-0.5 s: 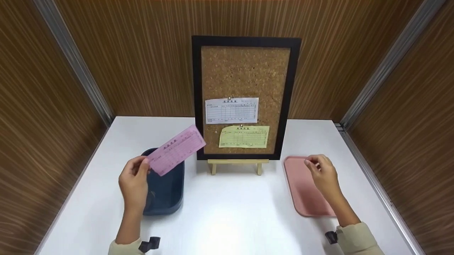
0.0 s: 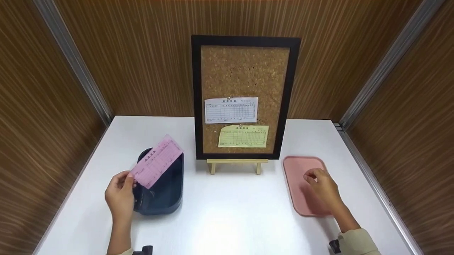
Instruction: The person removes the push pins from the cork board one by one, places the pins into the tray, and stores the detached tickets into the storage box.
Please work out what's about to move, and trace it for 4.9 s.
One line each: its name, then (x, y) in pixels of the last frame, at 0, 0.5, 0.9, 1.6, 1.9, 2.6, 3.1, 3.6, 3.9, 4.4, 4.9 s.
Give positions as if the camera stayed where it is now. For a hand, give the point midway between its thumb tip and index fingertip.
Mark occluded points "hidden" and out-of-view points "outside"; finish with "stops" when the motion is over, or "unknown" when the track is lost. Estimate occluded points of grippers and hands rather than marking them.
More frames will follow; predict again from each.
pink paper ticket: (157, 162) (156, 176) (162, 182) (162, 176) stops
metal push pin: (305, 176) hidden hidden (303, 191) (303, 191) hidden hidden hidden hidden hidden hidden
left hand: (135, 171) (140, 181) (146, 183) (162, 161) (176, 148) (201, 125) (207, 114) (210, 107) (210, 103) stops
right hand: (309, 175) (309, 183) (309, 185) (297, 157) (287, 145) (265, 126) (252, 114) (242, 104) (238, 100) (233, 98) (233, 97)

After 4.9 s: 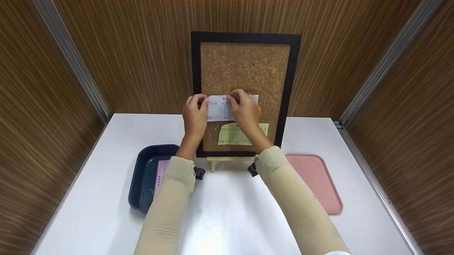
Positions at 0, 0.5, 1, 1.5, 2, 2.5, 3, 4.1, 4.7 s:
white paper ticket: (226, 108) (227, 109) (227, 109) (228, 109) (227, 109) (227, 109) (227, 109) (227, 109) (199, 123)
metal push pin: (228, 96) (228, 96) (228, 96) (228, 96) (228, 97) (228, 97) (227, 97) (236, 112) (270, 137)
left hand: (211, 97) (211, 97) (210, 97) (210, 97) (210, 97) (209, 97) (210, 97) (204, 103) (176, 125)
right hand: (233, 95) (232, 95) (232, 95) (232, 95) (232, 95) (233, 96) (232, 96) (241, 111) (275, 136)

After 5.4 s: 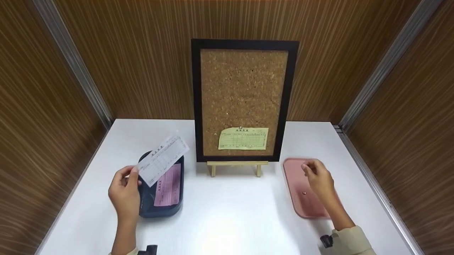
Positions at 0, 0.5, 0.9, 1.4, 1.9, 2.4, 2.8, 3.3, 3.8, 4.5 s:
white paper ticket: (162, 160) (152, 177) (149, 185) (155, 188) (166, 191) stops
metal push pin: (302, 165) (308, 181) (308, 184) (307, 187) (307, 191) stops
left hand: (139, 165) (130, 183) (129, 192) (139, 191) (143, 187) (160, 169) (184, 156) (206, 146) (218, 136) (228, 131)
right hand: (307, 163) (311, 179) (312, 183) (313, 187) (311, 181) (303, 164) (289, 153) (273, 144) (261, 136) (248, 129)

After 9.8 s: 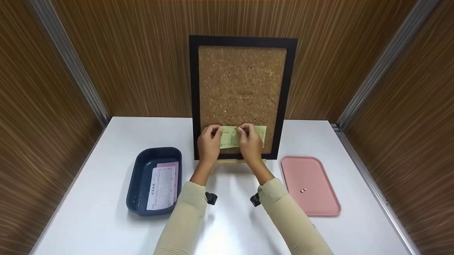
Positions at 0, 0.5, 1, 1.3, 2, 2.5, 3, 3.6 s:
yellow paper ticket: (237, 137) (238, 136) (239, 136) (232, 138) (194, 148) (165, 161) (153, 171) (154, 176)
metal push pin: (238, 128) (239, 129) (243, 133) (251, 138) (285, 154) (303, 166) (305, 176) (305, 181)
left hand: (226, 126) (225, 126) (224, 128) (214, 131) (171, 147) (143, 162) (132, 172) (139, 176)
right hand: (244, 127) (244, 129) (247, 133) (255, 137) (290, 154) (307, 165) (308, 174) (308, 179)

